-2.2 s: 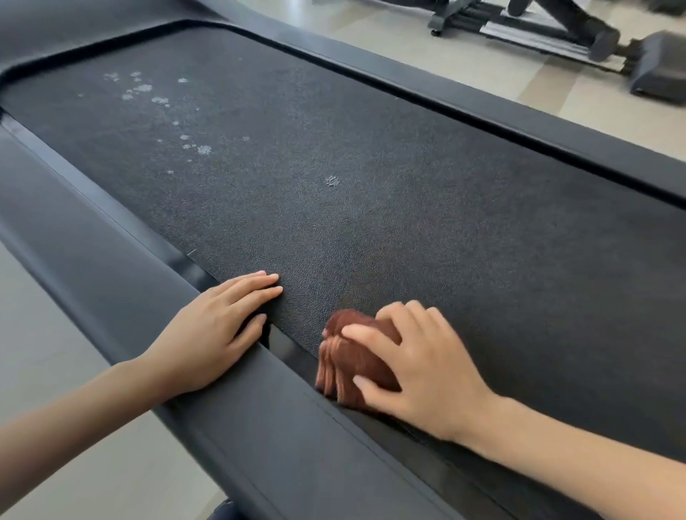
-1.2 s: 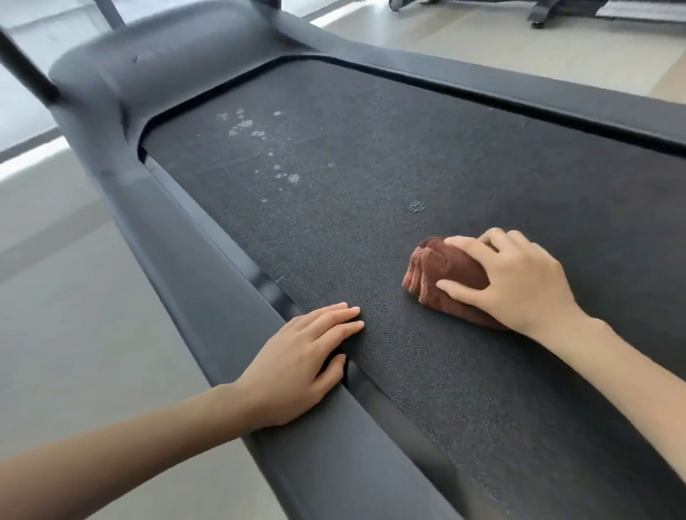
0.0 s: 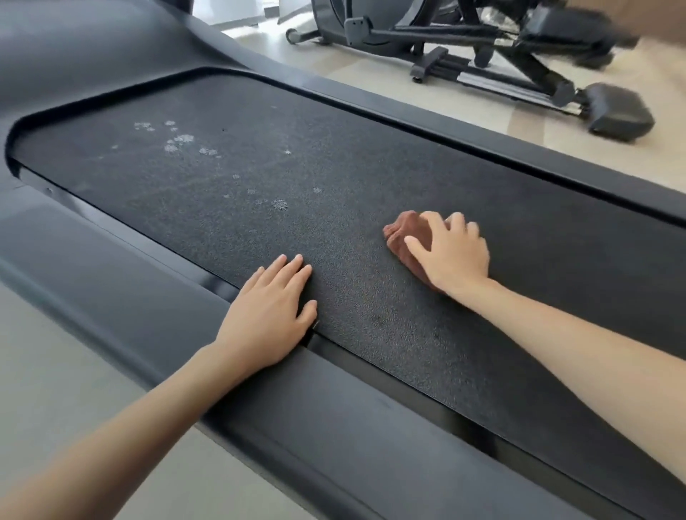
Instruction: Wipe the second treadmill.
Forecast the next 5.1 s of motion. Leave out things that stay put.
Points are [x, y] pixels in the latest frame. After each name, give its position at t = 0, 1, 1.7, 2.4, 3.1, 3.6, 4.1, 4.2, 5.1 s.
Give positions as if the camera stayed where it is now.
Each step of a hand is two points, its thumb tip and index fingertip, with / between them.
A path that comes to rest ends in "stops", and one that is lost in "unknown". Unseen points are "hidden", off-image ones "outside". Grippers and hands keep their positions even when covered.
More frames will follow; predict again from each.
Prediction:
folded brown cloth: [416, 247] [339, 246] [386, 192] [363, 223] [336, 205] [242, 221] [277, 146] [256, 169] [256, 191]
left hand: [315, 294]/[310, 254] [300, 299]/[293, 258] [292, 293]/[297, 256] [187, 228]/[185, 201] [179, 233]/[179, 199] [165, 225]/[182, 203] [150, 213]/[168, 190] [141, 203]/[156, 183] [154, 215]/[177, 196]
right hand: [410, 234]/[428, 214] [333, 239]/[338, 215] [376, 176]/[392, 167] [352, 214]/[367, 195] [324, 191]/[338, 174] [232, 220]/[240, 198] [269, 139]/[283, 126] [248, 163]/[256, 147] [247, 190]/[257, 172]

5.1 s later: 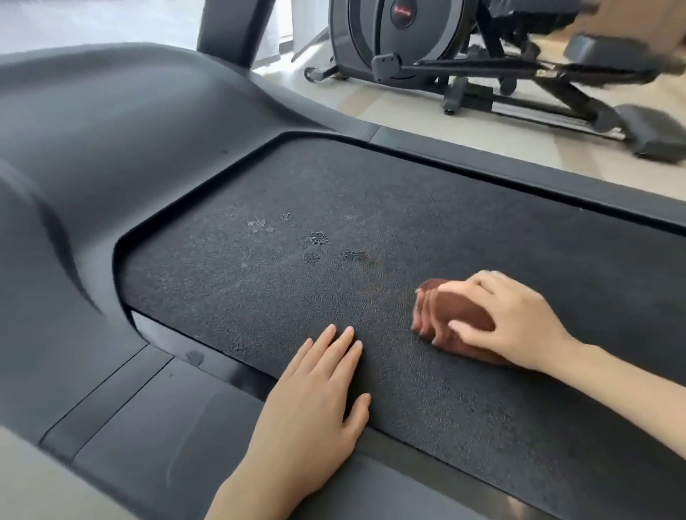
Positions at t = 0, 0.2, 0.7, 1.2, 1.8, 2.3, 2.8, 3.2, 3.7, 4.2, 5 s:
folded brown cloth: [457, 319] [462, 289] [407, 342] [214, 349] [245, 358] [240, 362] [356, 264] [285, 270] [357, 214] [330, 231] [215, 302]
left hand: [370, 391]/[362, 340] [371, 386]/[366, 326] [338, 435]/[349, 399] [113, 415]/[104, 356] [135, 376]/[120, 323] [128, 371]/[117, 318] [220, 316]/[205, 263] [225, 308]/[211, 258] [225, 310]/[212, 260] [178, 311]/[175, 279] [150, 314]/[123, 280]
right hand: [451, 322]/[442, 288] [455, 276]/[472, 256] [394, 333]/[401, 298] [196, 355]/[204, 316] [224, 363]/[232, 333] [219, 379]/[224, 342] [334, 256]/[342, 238] [267, 270]/[285, 247] [344, 194]/[362, 189] [312, 218]/[323, 207] [205, 304]/[217, 281]

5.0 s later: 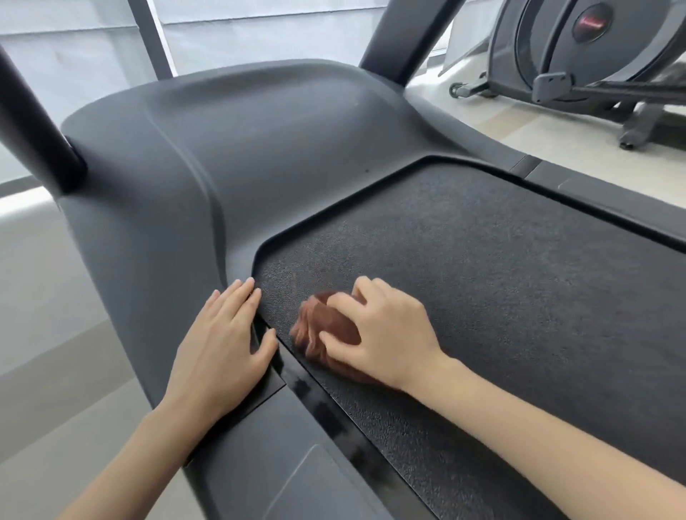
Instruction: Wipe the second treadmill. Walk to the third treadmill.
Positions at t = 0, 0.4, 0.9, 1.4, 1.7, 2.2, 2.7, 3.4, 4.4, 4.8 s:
folded brown cloth: [332, 335] [497, 306] [372, 343] outside [492, 387] [403, 308] [431, 261] [134, 469] hidden hidden
left hand: [274, 330]/[259, 287] [290, 337]/[281, 295] [296, 341]/[295, 296] outside/[365, 456] outside/[403, 438] [330, 398]/[352, 339] [273, 436]/[294, 371] outside unknown
right hand: [324, 336]/[338, 312] [478, 289]/[491, 273] [363, 338]/[382, 320] outside [473, 371]/[489, 349] [386, 296]/[402, 276] [420, 249]/[443, 240] [80, 486]/[124, 424] unknown

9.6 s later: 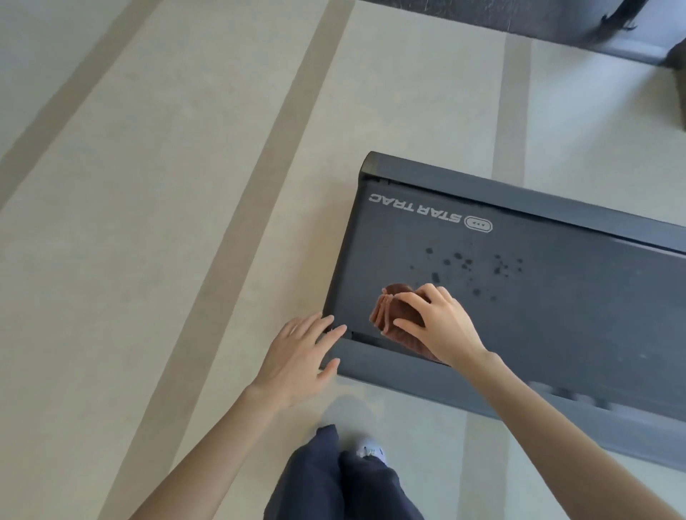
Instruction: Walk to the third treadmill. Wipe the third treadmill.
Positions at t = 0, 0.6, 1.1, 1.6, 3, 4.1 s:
folded brown cloth: [402, 318] [374, 313] [386, 258] [372, 313] [408, 311] [420, 304]
left hand: [335, 357]/[342, 326] [353, 318]/[355, 298] [355, 316]/[357, 295] [347, 323]/[346, 301] [386, 302]/[386, 280] [385, 299]/[387, 282]
right hand: [396, 318]/[397, 298] [368, 317]/[374, 305] [380, 254]/[389, 250] [365, 310]/[372, 303] [400, 306]/[409, 301] [416, 301]/[426, 298]

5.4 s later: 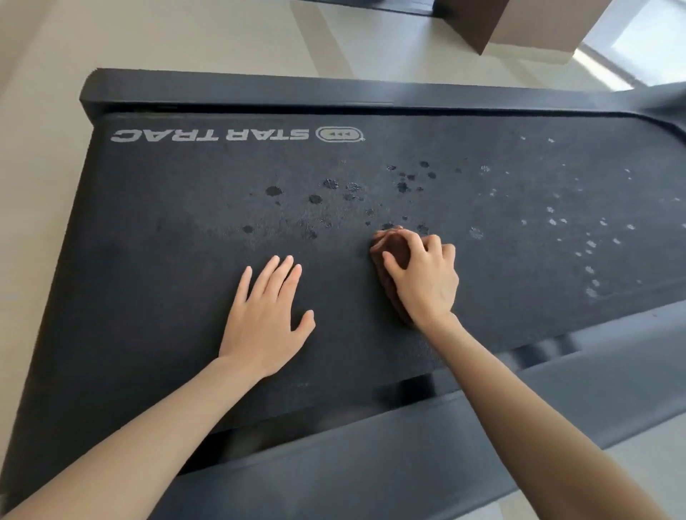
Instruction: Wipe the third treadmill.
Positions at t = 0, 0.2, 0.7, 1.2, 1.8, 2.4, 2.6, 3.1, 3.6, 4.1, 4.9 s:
folded brown cloth: [399, 268] [344, 256] [460, 259] [505, 264] [397, 262] [444, 238] [384, 256] [533, 253] [572, 281] [562, 285] outside
left hand: [307, 307]/[293, 262] [308, 305]/[297, 261] [308, 305]/[295, 268] [305, 304]/[293, 268] [320, 288]/[308, 251] [340, 291]/[338, 261] [340, 291]/[337, 262] [379, 289]/[374, 261] [427, 280]/[416, 258] [516, 285]/[520, 254] [522, 283]/[521, 262]
right hand: [388, 250]/[402, 230] [326, 239]/[339, 216] [450, 252]/[454, 233] [492, 261]/[496, 238] [387, 260]/[383, 235] [433, 230]/[439, 213] [372, 254]/[374, 231] [524, 240]/[535, 225] [556, 274]/[565, 252] [554, 281]/[560, 258] outside

